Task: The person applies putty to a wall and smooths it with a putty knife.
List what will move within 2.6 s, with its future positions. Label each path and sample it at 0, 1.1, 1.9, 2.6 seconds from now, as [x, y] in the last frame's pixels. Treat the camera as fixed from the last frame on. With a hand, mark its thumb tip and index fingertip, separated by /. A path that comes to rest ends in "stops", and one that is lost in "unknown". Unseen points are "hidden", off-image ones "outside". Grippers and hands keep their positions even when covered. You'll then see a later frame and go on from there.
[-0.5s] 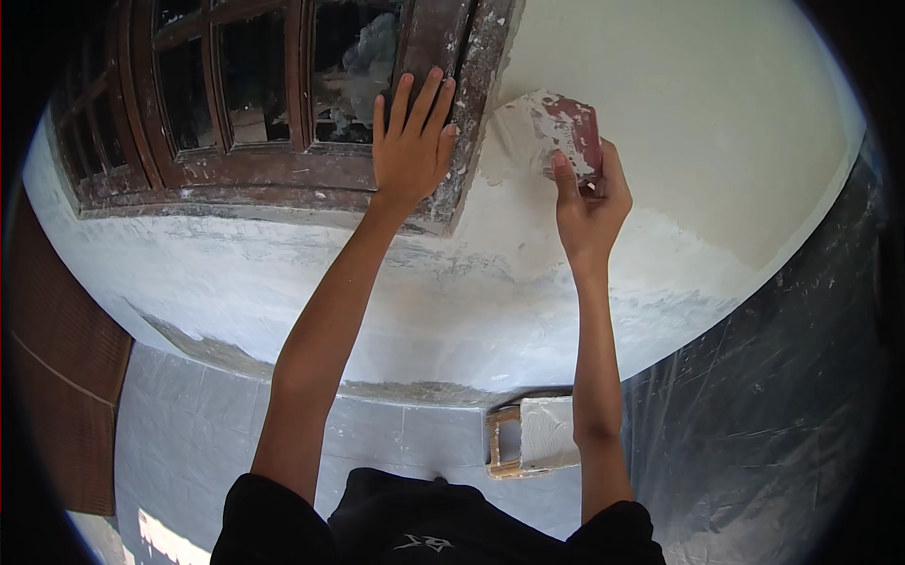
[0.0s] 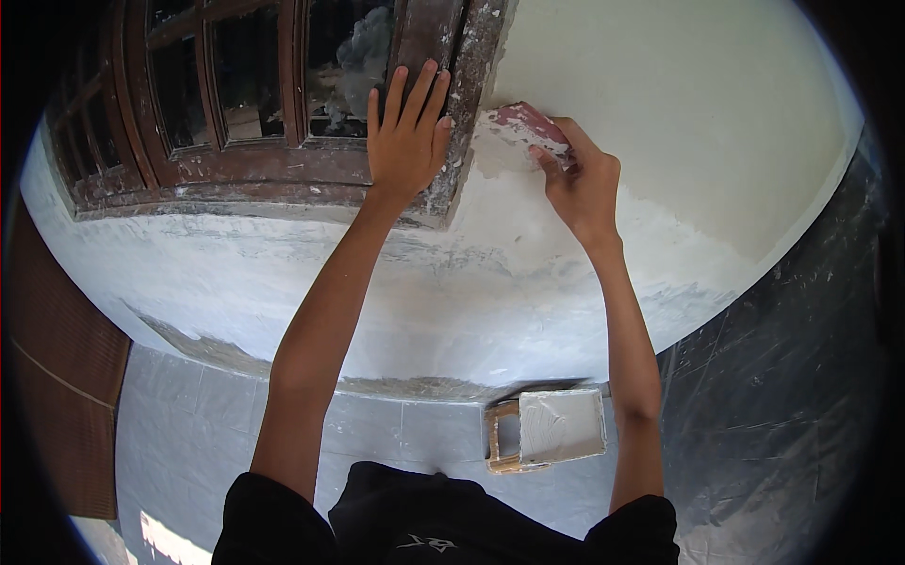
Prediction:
red putty-smeared putty knife: [530, 136] [527, 105] [573, 83] [535, 132]
right hand: [539, 149]/[549, 124] [540, 120]/[550, 96] [579, 103]/[599, 87] [544, 145]/[557, 123]

